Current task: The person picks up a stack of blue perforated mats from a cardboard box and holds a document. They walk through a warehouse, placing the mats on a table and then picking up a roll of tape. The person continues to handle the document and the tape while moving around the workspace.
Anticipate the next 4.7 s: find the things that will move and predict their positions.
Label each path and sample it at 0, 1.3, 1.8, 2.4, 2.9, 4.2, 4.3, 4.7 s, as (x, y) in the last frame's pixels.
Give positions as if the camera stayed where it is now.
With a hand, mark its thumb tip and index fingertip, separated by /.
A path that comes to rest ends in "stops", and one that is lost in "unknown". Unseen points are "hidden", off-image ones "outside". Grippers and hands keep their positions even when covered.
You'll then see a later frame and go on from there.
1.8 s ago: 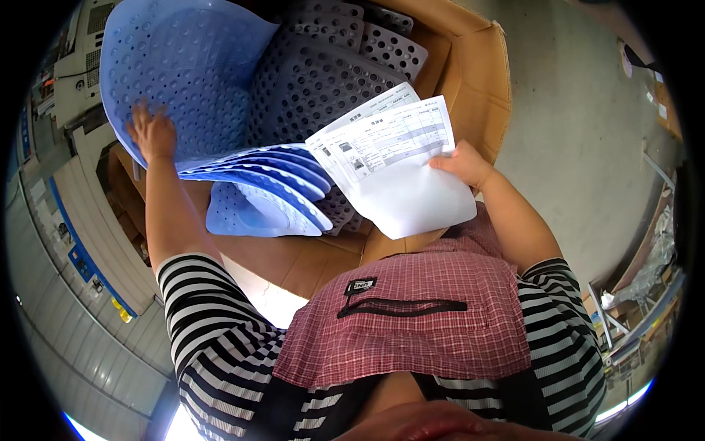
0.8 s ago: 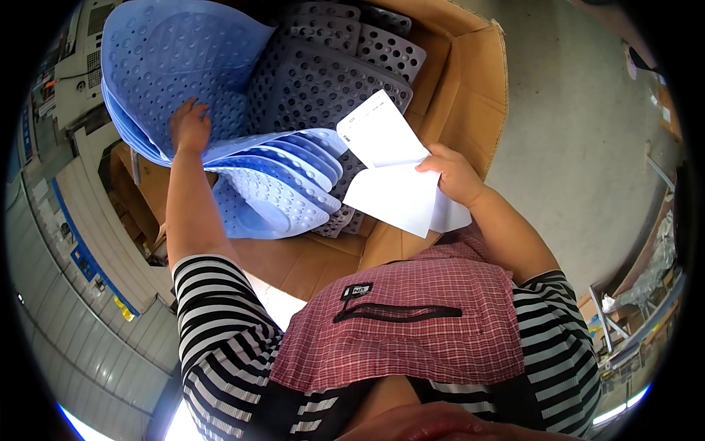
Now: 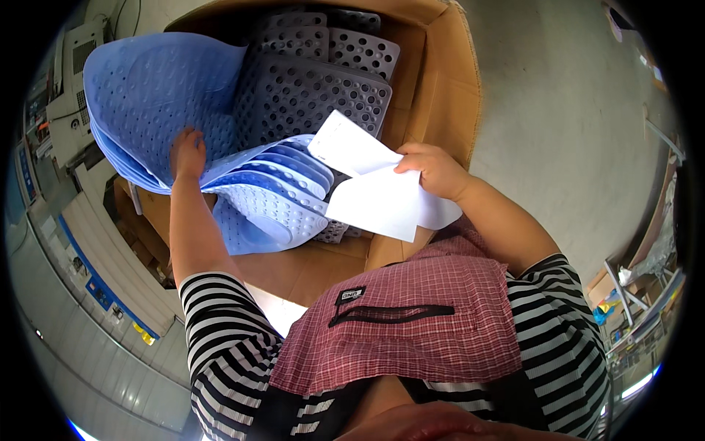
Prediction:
printed white paper sheets: (378, 182) (406, 150) (398, 147) (394, 160) (372, 165) (564, 370) (563, 372) (560, 386)
stack of blue perforated mats: (198, 149) (204, 89) (204, 89) (204, 89) (204, 89) (204, 89) (204, 89) hidden
stack of gray perforated mats: (314, 101) (359, 94) (350, 99) (335, 100) (310, 63) (310, 63) (310, 63) hidden
left hand: (199, 140)/(199, 134) (354, 87)/(360, 58) (345, 90)/(353, 64) (328, 127)/(329, 92) (358, 231)/(359, 218) (559, 365)/(572, 361) (559, 373)/(570, 368) (575, 380)/(579, 379)
right hand: (413, 169)/(398, 170) (447, 176)/(447, 158) (442, 174)/(442, 156) (434, 176)/(433, 160) (414, 148)/(411, 149) (565, 380)/(570, 369) (558, 375)/(559, 368) (547, 395)/(550, 385)

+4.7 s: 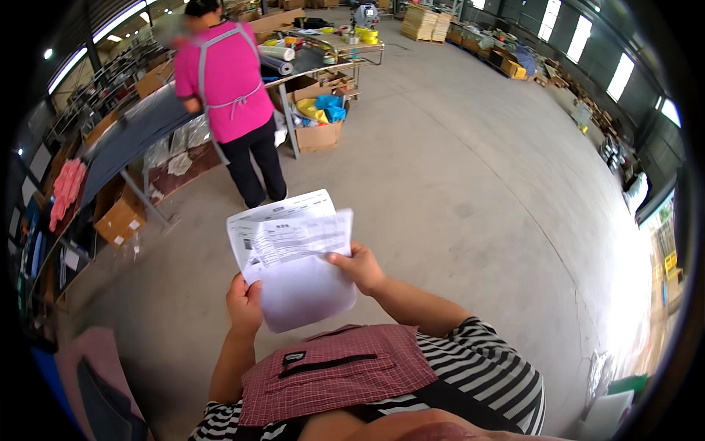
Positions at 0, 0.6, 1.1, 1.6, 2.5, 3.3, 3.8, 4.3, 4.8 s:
printed white paper sheets: (297, 262) (399, 174) (434, 131) (438, 98) (402, 68) (391, 52) (387, 46) (387, 44) (375, 45)
left hand: (258, 282)/(256, 270) (369, 161)/(370, 164) (411, 121)/(411, 123) (421, 91)/(420, 93) (393, 66)/(394, 67) (383, 50)/(382, 51) (378, 44)/(378, 45) (380, 42)/(380, 44) (373, 47)/(372, 48)
right hand: (330, 254)/(329, 249) (417, 195)/(414, 194) (451, 138)/(446, 141) (447, 108)/(448, 110) (412, 72)/(410, 74) (399, 51)/(397, 54) (393, 45)/(391, 48) (393, 47)/(392, 48) (381, 46)/(379, 46)

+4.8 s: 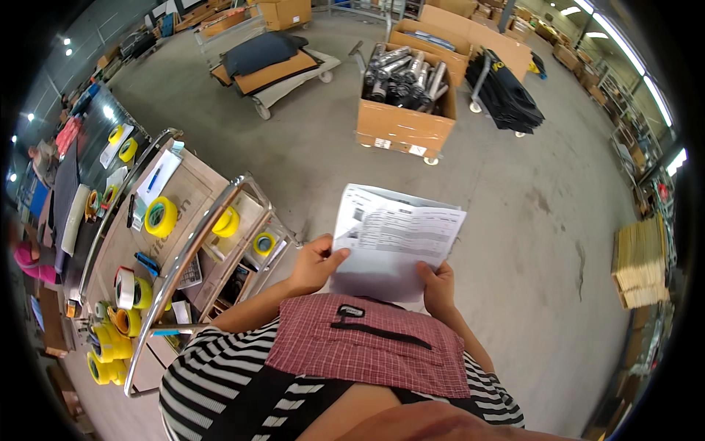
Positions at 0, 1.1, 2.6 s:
printed white paper sheets: (393, 243) (295, 86) (168, 85)
left hand: (344, 251)/(347, 249) (280, 99)/(282, 103) (152, 54)/(151, 53)
right hand: (419, 264)/(417, 257) (318, 80)/(314, 82) (176, 72)/(174, 74)

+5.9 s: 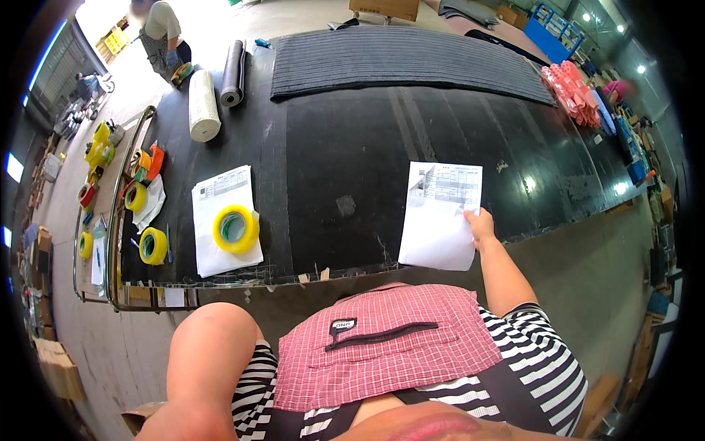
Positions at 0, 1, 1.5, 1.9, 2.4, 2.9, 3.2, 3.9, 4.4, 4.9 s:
printed white paper sheets: (442, 215) (384, 203) (384, 205) (386, 204) (393, 204) (381, 218) (379, 218) (378, 224) (384, 220) (385, 219)
right hand: (465, 211)/(465, 209) (418, 200)/(414, 194) (418, 205)/(413, 200) (422, 206)/(416, 201) (426, 208)/(420, 202) (417, 219)/(412, 214) (417, 222)/(411, 216) (414, 226)/(408, 221) (420, 224)/(414, 218) (421, 223)/(416, 216)

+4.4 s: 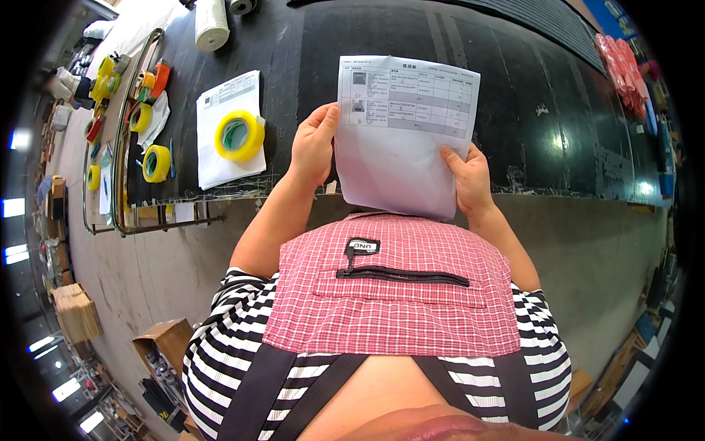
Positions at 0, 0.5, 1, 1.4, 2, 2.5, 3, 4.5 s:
printed white paper sheets: (403, 135) (405, 134) (405, 132) (404, 132) (404, 131) (441, 119) (442, 128) (398, 133)
left hand: (334, 108)/(350, 105) (359, 124)/(359, 109) (363, 124)/(361, 109) (361, 124)/(361, 111) (361, 125)/(362, 111) (385, 144)/(384, 115) (384, 135)/(388, 111) (367, 123)/(368, 115)
right hand: (445, 147)/(439, 138) (447, 146)/(442, 136) (447, 145)/(442, 135) (444, 145)/(440, 134) (444, 144)/(439, 136) (487, 152)/(476, 151) (488, 166)/(483, 160) (429, 176)/(437, 163)

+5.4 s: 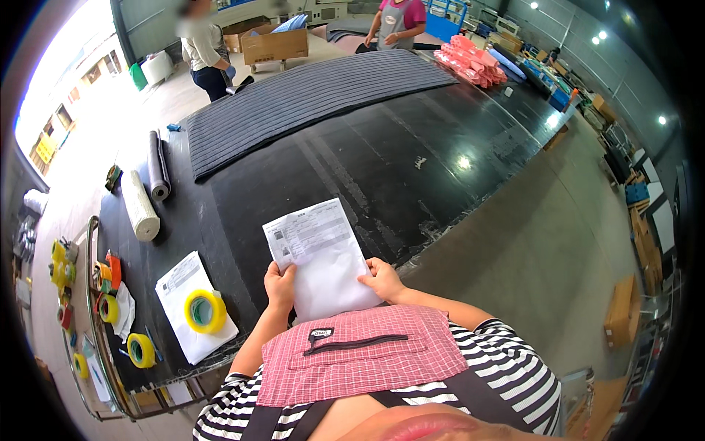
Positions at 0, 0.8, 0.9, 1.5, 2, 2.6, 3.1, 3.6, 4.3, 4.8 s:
printed white paper sheets: (319, 259) (321, 256) (328, 253) (493, 228) (553, 235) (589, 227) (564, 204) (595, 179) (578, 156) (578, 125)
left hand: (294, 265)/(293, 259) (292, 262)/(289, 258) (299, 258)/(297, 253) (479, 221)/(473, 201) (549, 226)/(548, 223) (585, 219)/(583, 217) (561, 194)/(559, 194) (591, 171)/(590, 171) (576, 152)/(575, 151) (575, 119)/(575, 119)
right hand: (360, 277)/(361, 267) (359, 277)/(359, 267) (367, 276)/(368, 268) (501, 263)/(501, 263) (561, 264)/(560, 262) (563, 336)/(562, 338) (614, 248)/(613, 249) (597, 257)/(596, 260) (596, 181)/(595, 181) (590, 164)/(589, 165)

